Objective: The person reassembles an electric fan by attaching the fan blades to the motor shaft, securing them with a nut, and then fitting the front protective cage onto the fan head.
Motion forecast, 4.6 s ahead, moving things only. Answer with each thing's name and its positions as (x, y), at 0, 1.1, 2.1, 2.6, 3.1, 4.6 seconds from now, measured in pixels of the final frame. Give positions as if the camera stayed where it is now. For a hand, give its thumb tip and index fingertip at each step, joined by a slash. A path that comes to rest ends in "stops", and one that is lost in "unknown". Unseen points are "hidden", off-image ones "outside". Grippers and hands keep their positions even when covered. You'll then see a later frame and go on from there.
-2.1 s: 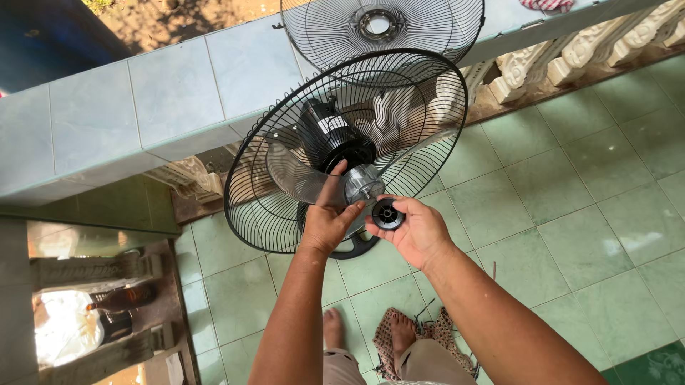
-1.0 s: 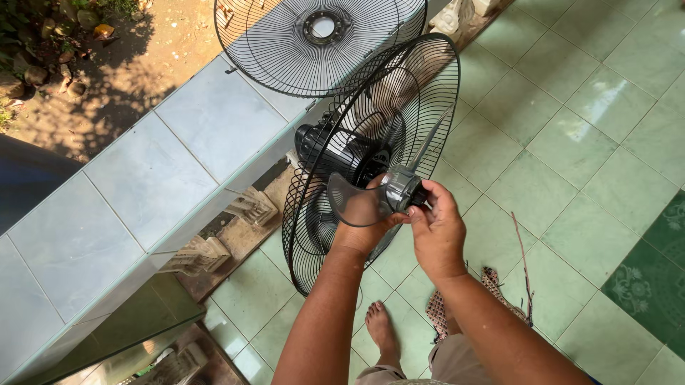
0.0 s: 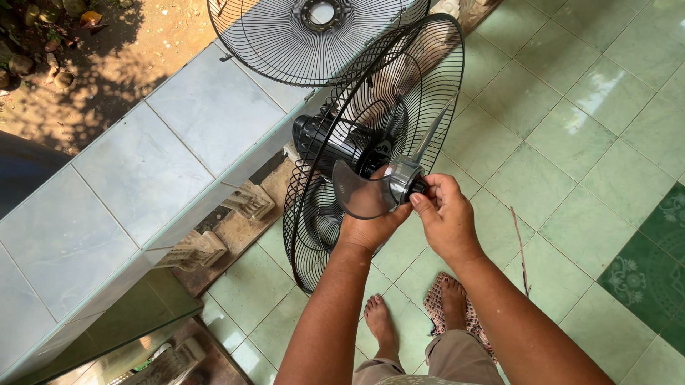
right hand: (414, 193)/(423, 180) (413, 178)/(421, 187) (416, 193)/(420, 174) (410, 195)/(415, 178) (408, 194)/(419, 177) (416, 177)/(418, 180)

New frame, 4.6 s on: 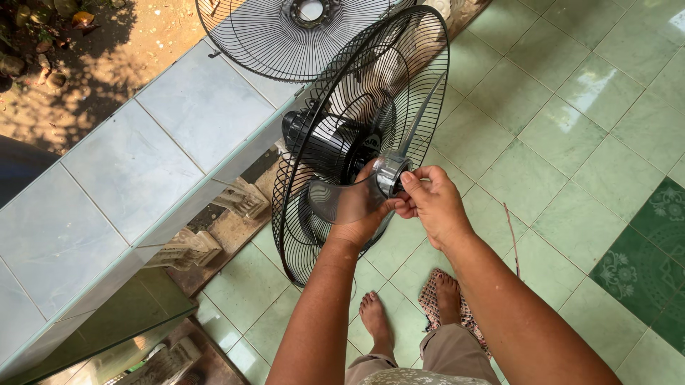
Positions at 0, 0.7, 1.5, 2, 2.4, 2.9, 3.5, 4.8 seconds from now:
translucent grey fan blades: (389, 174) (386, 172) (391, 171) (397, 174) (399, 175) (404, 167) (420, 161) (404, 164)
left hand: (403, 205)/(379, 159) (404, 202)/(379, 156) (407, 200)/(382, 157) (406, 202)/(381, 157) (403, 200)/(380, 158) (391, 196)/(362, 170) (403, 189)/(351, 155) (390, 190)/(384, 197)
right hand: (406, 174)/(409, 178) (398, 185)/(411, 168) (400, 182)/(408, 167) (405, 180)/(414, 168) (399, 186)/(409, 168) (418, 175)/(419, 164) (419, 189)/(409, 154) (405, 178)/(411, 165)

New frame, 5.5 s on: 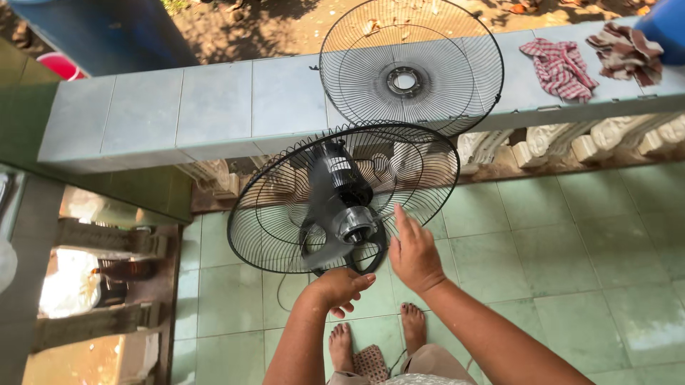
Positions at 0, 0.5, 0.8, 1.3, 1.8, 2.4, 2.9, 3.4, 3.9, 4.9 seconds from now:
left hand: (374, 276)/(364, 285) (392, 270)/(384, 285) (383, 263)/(378, 276) (369, 260)/(365, 274) (367, 262)/(360, 272) (345, 246)/(334, 258) (348, 231)/(336, 214) (358, 222)/(357, 208) (361, 224)/(341, 193) (487, 103)/(457, 75)
right hand: (393, 238)/(393, 207) (392, 263)/(385, 253) (387, 257)/(379, 248) (375, 249)/(374, 239) (372, 249)/(376, 248) (358, 243)/(375, 243) (354, 241)/(373, 246) (354, 244)/(372, 243) (357, 246)/(371, 245) (464, 129)/(474, 108)

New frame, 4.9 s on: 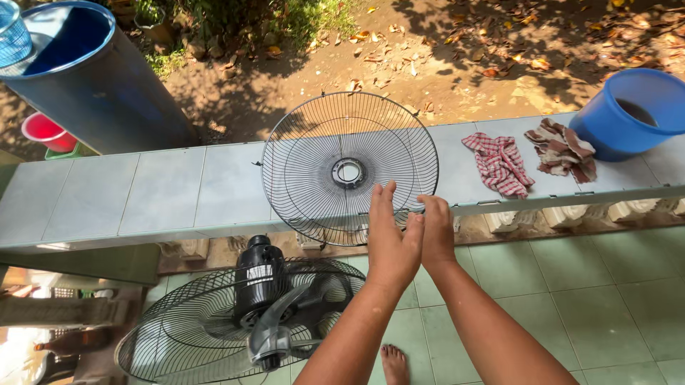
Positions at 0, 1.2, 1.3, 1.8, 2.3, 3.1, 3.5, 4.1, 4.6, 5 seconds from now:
black wire front fan cage: (349, 169) (429, 140) (429, 164) (381, 299) (334, 376) outside outside outside outside outside
left hand: (416, 215)/(390, 183) (369, 269)/(346, 237) (320, 294)/(261, 264) (185, 354)/(193, 327) outside/(225, 380) outside (347, 374)/(341, 348) (299, 374)/(311, 376) outside outside
right hand: (412, 217)/(422, 197) (479, 253)/(482, 221) (476, 273)/(477, 242) (421, 358)/(427, 325) (407, 384)/(411, 382) (347, 381)/(358, 360) (466, 378)/(460, 373) outside outside outside

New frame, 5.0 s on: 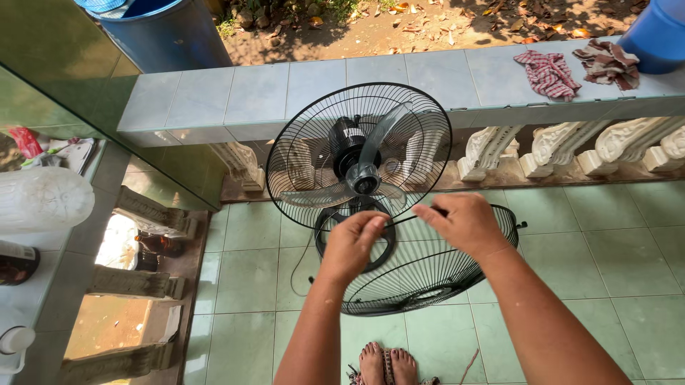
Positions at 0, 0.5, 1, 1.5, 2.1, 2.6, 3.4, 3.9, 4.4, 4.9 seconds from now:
black wire front fan cage: (423, 262) (409, 270) (412, 248) (403, 221) (393, 209) (380, 180) (366, 144) (358, 128) (364, 148) (365, 145)
left hand: (381, 217)/(385, 219) (316, 223)/(332, 226) (289, 228)/(310, 245) (339, 200)/(349, 202) (370, 175)/(376, 177) (341, 131)/(340, 135) (321, 103)/(319, 98) (320, 108)/(320, 110) (329, 146)/(326, 140) (329, 156)/(325, 146)
right hand: (417, 211)/(439, 217) (489, 188)/(485, 207) (518, 180)/(506, 192) (526, 195)/(543, 196) (384, 169)/(380, 161) (392, 114)/(389, 112) (368, 88)/(367, 85) (371, 91)/(373, 90) (391, 137)/(384, 130) (394, 137)/(394, 130)

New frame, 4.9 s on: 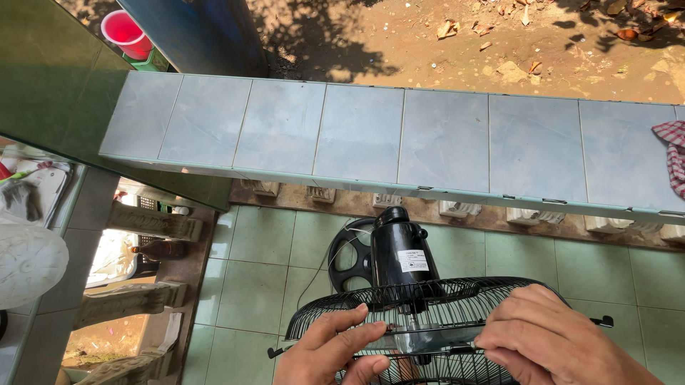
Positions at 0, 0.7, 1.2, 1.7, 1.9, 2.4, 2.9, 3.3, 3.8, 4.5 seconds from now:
black wire front fan cage: (439, 356) (423, 349) (434, 369) (442, 370) (448, 371) (449, 357) (446, 349) (448, 354) (455, 351) (446, 335)
left hand: (384, 359)/(378, 325) (385, 331)/(376, 293) (369, 270)/(359, 254) (376, 263)/(368, 255) (377, 264)/(368, 255) (380, 266)/(370, 252) (385, 266)/(373, 256) (387, 266)/(370, 253) (388, 260)/(372, 248) (385, 257)/(372, 246)
right hand: (486, 355)/(487, 344) (482, 319)/(479, 310) (453, 257)/(458, 250) (453, 248)/(467, 241) (453, 246)/(467, 240) (453, 249)/(467, 243) (460, 250)/(470, 245) (459, 255)/(472, 250) (463, 250)/(471, 246) (460, 244)/(466, 241)

